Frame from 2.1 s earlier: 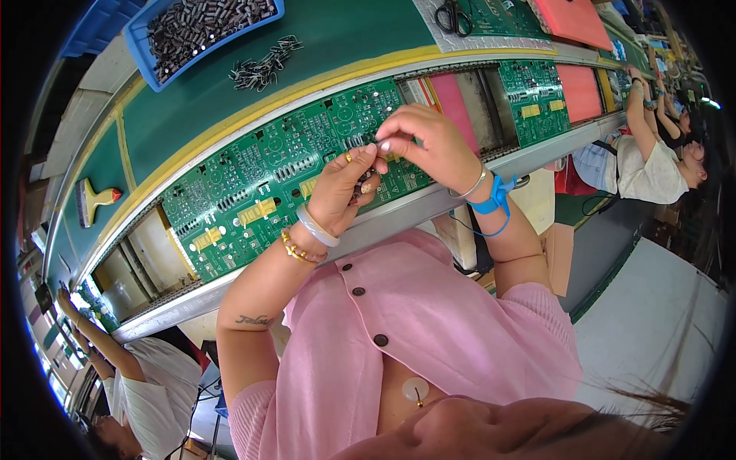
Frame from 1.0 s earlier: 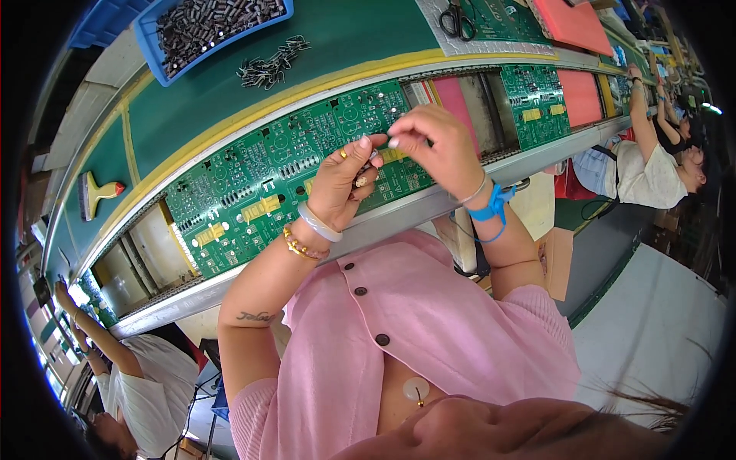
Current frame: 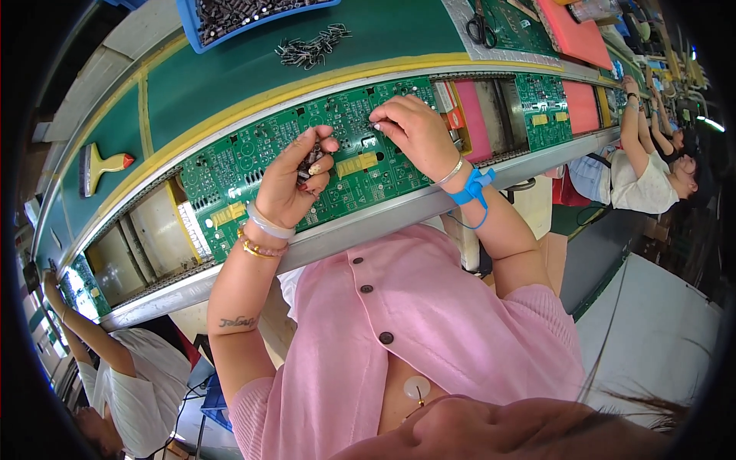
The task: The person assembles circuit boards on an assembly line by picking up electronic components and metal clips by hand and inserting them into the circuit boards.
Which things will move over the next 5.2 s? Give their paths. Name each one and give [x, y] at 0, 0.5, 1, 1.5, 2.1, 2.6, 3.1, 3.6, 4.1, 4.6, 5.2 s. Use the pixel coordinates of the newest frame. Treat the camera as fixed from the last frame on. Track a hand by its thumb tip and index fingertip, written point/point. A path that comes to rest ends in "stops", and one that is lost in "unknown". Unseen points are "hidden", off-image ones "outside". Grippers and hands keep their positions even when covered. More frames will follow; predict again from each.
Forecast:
handful of small black capacitors: [309, 163] [323, 174] [326, 171] [327, 176] [329, 177] [325, 176] [325, 173] [298, 197] [279, 217] [287, 211] [298, 209]
left hand: [307, 130]/[326, 130] [335, 142]/[352, 140] [328, 139]/[354, 139] [333, 143]/[354, 143] [323, 134]/[343, 165] [330, 145]/[350, 149] [319, 131]/[343, 153] [287, 157]/[304, 166] [264, 192]/[285, 176] [270, 184]/[299, 177] [290, 182]/[309, 164]
right hand: [380, 127]/[380, 119] [376, 128]/[372, 120] [368, 127]/[368, 117] [370, 118]/[366, 111] [345, 157]/[338, 154] [359, 101]/[363, 96] [357, 106]/[356, 99] [317, 150]/[318, 146] [312, 138]/[318, 135] [309, 145]/[312, 136] [304, 131]/[310, 124]

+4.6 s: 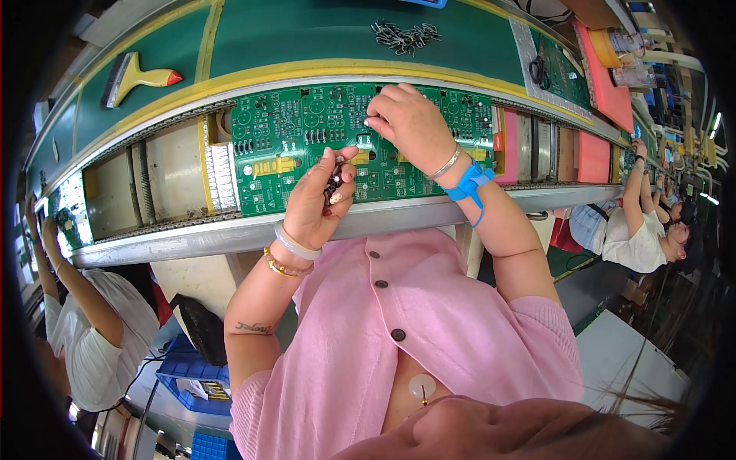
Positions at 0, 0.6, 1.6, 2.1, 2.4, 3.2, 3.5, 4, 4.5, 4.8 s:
handful of small black capacitors: [333, 182] [347, 182] [342, 180] [342, 177] [338, 180] [322, 183] [309, 195] [305, 196] [299, 183] [302, 181]
left hand: [324, 149]/[355, 152] [348, 153]/[370, 142] [329, 144]/[354, 164] [333, 146]/[356, 140] [328, 147]/[350, 147] [307, 148]/[331, 133] [297, 165]/[316, 150] [291, 163]/[316, 157] [280, 157]/[302, 163] [282, 159]/[302, 147]
right hand: [372, 124]/[378, 116] [374, 109]/[381, 105] [363, 116]/[370, 108] [366, 95]/[365, 88] [362, 95]/[360, 89] [330, 154]/[328, 147] [313, 121]/[308, 115] [306, 125]/[304, 118] [305, 169]/[300, 155] [305, 131]/[306, 123]

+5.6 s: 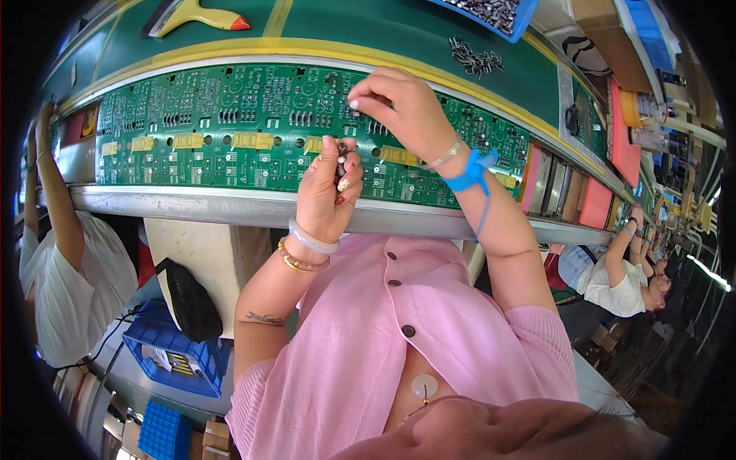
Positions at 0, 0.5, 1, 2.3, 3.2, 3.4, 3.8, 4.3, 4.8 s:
green circuit board panel: [191, 129] [191, 129] [191, 129] [191, 129] [232, 117] [328, 121] [408, 144] stops
handful of small black capacitors: [342, 166] [351, 167] hidden hidden hidden hidden hidden [425, 134] [455, 161]
left hand: [323, 137]/[352, 140] [338, 134]/[366, 135] [321, 174]/[334, 161] [383, 213]/[399, 192] [145, 139]/[143, 118] [207, 139]/[206, 111] [333, 111]/[352, 107] [439, 111]/[451, 111] [465, 149]/[472, 143]
right hand: [358, 117]/[358, 107] [372, 102]/[373, 94] [357, 83]/[356, 78] [365, 187]/[359, 164] [513, 138]/[515, 126] [491, 57]/[494, 47] [465, 25]/[467, 16] [469, 18]/[476, 13] [508, 59]/[499, 56]

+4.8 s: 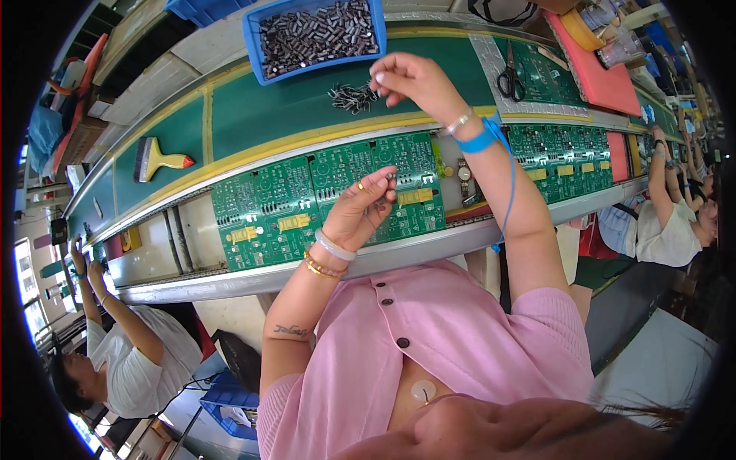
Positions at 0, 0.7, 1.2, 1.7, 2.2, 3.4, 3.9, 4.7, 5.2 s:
handful of small black capacitors: [381, 195] [399, 223] [398, 221] [401, 218] [400, 220] [393, 217] [397, 220] [372, 219] [363, 233]
small black capacitor: [374, 84] [430, 163] [427, 161] [427, 161] [426, 162] [426, 162] [426, 162] hidden hidden
left hand: [381, 182]/[394, 170] [403, 207]/[411, 200] [402, 202]/[410, 200] [401, 193]/[410, 201] [400, 195]/[415, 188] [387, 190]/[409, 187] [396, 197]/[408, 189] [360, 199]/[381, 190] [355, 203]/[375, 193]
right hand: [380, 76]/[374, 77] [438, 165]/[432, 158] [434, 167]/[430, 155] [418, 202]/[416, 190] [429, 154]/[428, 149] [422, 142]/[426, 138] [419, 142]/[423, 137] [381, 176]/[380, 168] [377, 174]/[372, 169]

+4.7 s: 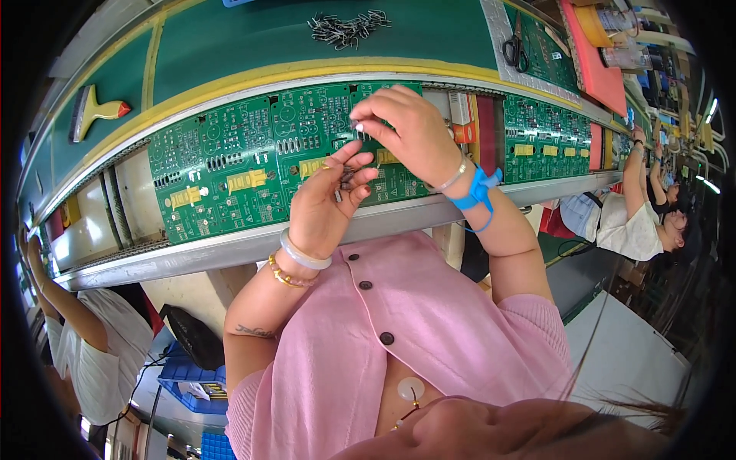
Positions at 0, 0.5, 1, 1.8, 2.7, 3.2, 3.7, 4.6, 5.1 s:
handful of small black capacitors: [344, 179] [332, 196] [329, 192] [318, 186] hidden hidden hidden hidden hidden
small black capacitor: hidden hidden hidden hidden hidden [327, 174] [291, 179] [255, 139] [259, 137]
left hand: [332, 154]/[357, 146] [325, 160]/[350, 148] [321, 158]/[343, 138] [302, 156]/[338, 151] [319, 176]/[328, 156] [321, 178]/[334, 164] [294, 185]/[289, 166] [250, 146]/[252, 131] [249, 153]/[268, 131]
right hand: [363, 130]/[362, 119] [355, 127]/[349, 119] [345, 161]/[340, 152] [344, 121]/[337, 113] [339, 96]/[334, 91] [333, 102]/[326, 96] outside outside [310, 73]/[301, 63]

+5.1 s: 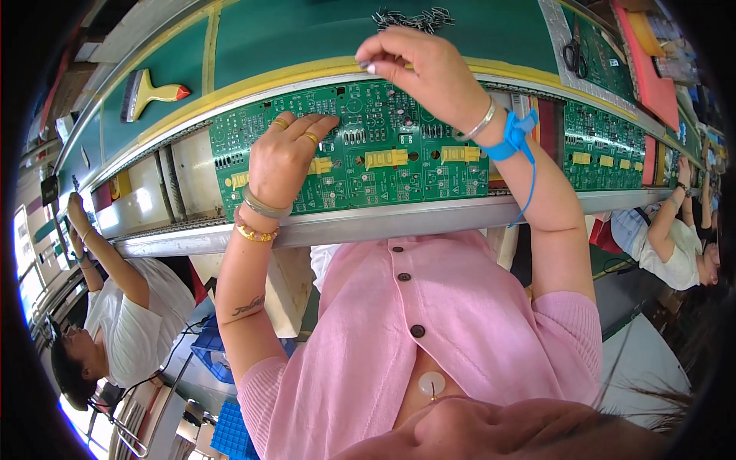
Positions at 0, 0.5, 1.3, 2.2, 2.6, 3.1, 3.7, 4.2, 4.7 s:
small black capacitor: [365, 64] [334, 111] [315, 122] [319, 119] [319, 119] [319, 119] hidden hidden hidden
small black capacitor: hidden hidden hidden hidden hidden hidden [287, 98] [288, 116] [258, 129]
left hand: [313, 140]/[333, 121] [274, 145]/[271, 122] [276, 161]/[285, 149] [295, 120]/[297, 108] [299, 108]/[304, 99] [299, 106]/[304, 99] [273, 105]/[292, 87] [259, 180]/[267, 167] [262, 188]/[259, 173]
right hand: [376, 67]/[366, 57] [347, 108]/[342, 100] [331, 119]/[323, 111] outside outside outside [304, 91]/[298, 80] [294, 117]/[289, 113] [261, 129]/[268, 120]

